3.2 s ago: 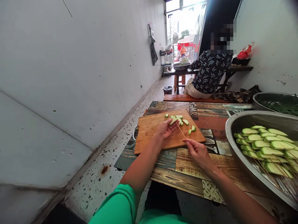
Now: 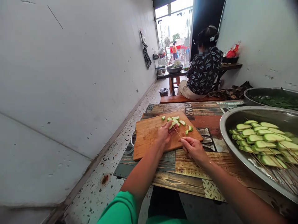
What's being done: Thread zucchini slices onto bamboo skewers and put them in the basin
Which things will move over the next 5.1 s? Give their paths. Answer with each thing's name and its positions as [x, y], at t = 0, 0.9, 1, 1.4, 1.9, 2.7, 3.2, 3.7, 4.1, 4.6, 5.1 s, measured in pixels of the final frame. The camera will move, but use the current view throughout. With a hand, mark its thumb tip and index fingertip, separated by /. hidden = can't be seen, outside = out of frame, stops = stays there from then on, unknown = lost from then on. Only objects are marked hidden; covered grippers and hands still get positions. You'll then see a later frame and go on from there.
bamboo skewer: [178, 134] [193, 132] [193, 133] [186, 134] [176, 137] stops
half-moon zucchini slice: [172, 125] [191, 130] [192, 131] [187, 134] [179, 141] stops
half-moon zucchini slice: hidden hidden hidden [171, 120] [164, 120] [165, 120] [166, 120] [169, 120] [167, 121] [169, 122] [169, 122]
left hand: [171, 122]/[172, 121] [178, 126]/[181, 118] [178, 127]/[184, 121] [169, 118]/[172, 116] [162, 120]/[164, 117] [162, 120]/[165, 118] [163, 120]/[165, 118] [167, 121]/[168, 119] [165, 119]/[167, 119] [168, 121]/[169, 119] [169, 121]/[169, 120]
right hand: [180, 139]/[178, 142] [193, 134]/[188, 137] [193, 134]/[189, 138] [189, 139]/[185, 142] [182, 144]/[179, 147] [182, 144]/[179, 148] [181, 144]/[178, 148] [182, 144]/[179, 147] [180, 145]/[178, 148] stops

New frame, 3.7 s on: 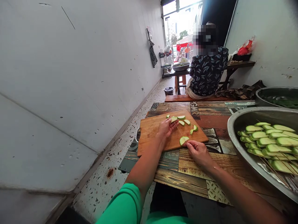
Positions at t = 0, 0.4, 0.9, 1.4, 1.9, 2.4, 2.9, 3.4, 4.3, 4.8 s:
bamboo skewer: [181, 135] [179, 135] [180, 135] [179, 135] [184, 132] [199, 127] [201, 129] [181, 132] stops
half-moon zucchini slice: [184, 140] [182, 141] [183, 141] [182, 140] [185, 134] [199, 129] [201, 130] [185, 138] [183, 140] [184, 140]
half-moon zucchini slice: [174, 119] [171, 120] [174, 121] [174, 121] [182, 124] [199, 123] [200, 124] [182, 132] [180, 134] [180, 135]
half-moon zucchini slice: hidden hidden hidden hidden hidden hidden [182, 121] [169, 118] stops
left hand: [172, 119]/[173, 117] [170, 117]/[172, 118] [173, 119]/[174, 118] [173, 120]/[174, 119] [181, 122]/[182, 122] [178, 120]/[180, 114] [182, 125]/[184, 123] [168, 118]/[169, 117] stops
right hand: [187, 143]/[183, 147] [184, 144]/[182, 147] [184, 144]/[182, 147] [184, 144]/[183, 148] [187, 139]/[183, 141] [201, 131]/[197, 133] [201, 133]/[196, 135] [188, 141]/[184, 145] [186, 143]/[185, 148] [186, 143]/[184, 148]

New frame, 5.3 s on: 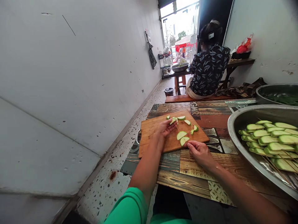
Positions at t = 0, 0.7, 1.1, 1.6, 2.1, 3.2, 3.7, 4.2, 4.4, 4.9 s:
bamboo skewer: [181, 135] [189, 130] [205, 125] [194, 127] [180, 135] stops
half-moon zucchini slice: [184, 141] [190, 134] [206, 128] [195, 131] [184, 140] stops
half-moon zucchini slice: [181, 135] [188, 128] [205, 124] [193, 126] [180, 135] stops
half-moon zucchini slice: [176, 121] [186, 123] [204, 119] [191, 122] [177, 130] stops
half-moon zucchini slice: [175, 120] [175, 120] [176, 120] [176, 118] [169, 120] stops
right hand: [187, 144]/[184, 148] [193, 137]/[190, 139] [206, 130]/[202, 132] [197, 136]/[193, 138] [187, 143]/[185, 147] stops

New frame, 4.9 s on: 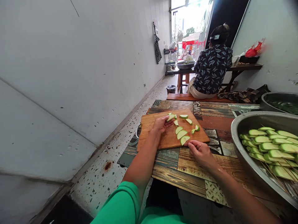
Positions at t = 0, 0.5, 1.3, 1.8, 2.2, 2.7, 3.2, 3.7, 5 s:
bamboo skewer: [182, 134] [182, 133] [181, 134] [182, 132] [184, 132] [196, 122] [204, 123] [198, 126] [196, 125]
half-moon zucchini slice: [185, 140] [185, 140] [184, 140] [184, 138] [186, 137] [198, 130] [204, 130] [199, 133] [197, 131]
half-moon zucchini slice: [182, 134] [182, 133] [181, 134] [182, 132] [184, 132] [197, 125] [204, 124] [198, 128] [196, 126]
half-moon zucchini slice: [179, 130] [179, 129] [178, 129] [179, 128] [181, 128] [196, 120] [204, 120] [197, 123] [194, 121]
half-moon zucchini slice: [171, 117] [174, 118] [173, 119] [177, 121] [179, 121] [195, 114] [204, 115] [196, 118] [193, 116]
left hand: [169, 117]/[169, 116] [172, 117]/[173, 117] [172, 117]/[173, 117] [176, 118]/[177, 118] [177, 119]/[178, 119] [173, 115]/[174, 115] [180, 117]/[175, 117] [179, 120]/[177, 117] [173, 121]/[171, 118]
right hand: [188, 143]/[185, 147] [187, 143]/[184, 147] [186, 143]/[183, 146] [186, 141]/[184, 145] [188, 141]/[186, 145] [198, 135]/[194, 137] [207, 134]/[200, 135] [201, 136]/[195, 139] [199, 135]/[195, 138]

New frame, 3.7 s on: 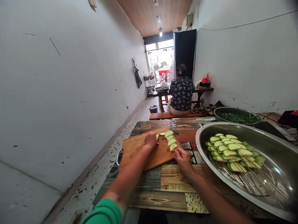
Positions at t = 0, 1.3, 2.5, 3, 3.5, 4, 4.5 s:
bamboo skewer: [171, 141] [170, 140] hidden hidden [177, 132] [170, 139] [161, 147]
half-moon zucchini slice: [173, 146] [171, 145] hidden hidden [178, 139] [172, 145] [165, 152]
half-moon zucchini slice: [172, 142] [170, 140] hidden hidden [178, 133] [170, 140] [162, 148]
half-moon zucchini slice: [170, 138] [168, 136] hidden hidden [176, 129] [169, 136] [159, 144]
half-moon zucchini slice: [169, 134] [166, 132] hidden hidden [175, 124] [167, 132] [156, 140]
small zucchini piece: hidden [153, 138] [152, 140] [149, 138] [147, 136] stops
left hand: [158, 137]/[156, 135] [153, 140]/[151, 137] [150, 139]/[148, 135] [150, 139]/[150, 138] [150, 136]/[150, 135] [146, 134]/[144, 134] [148, 136]/[146, 135]

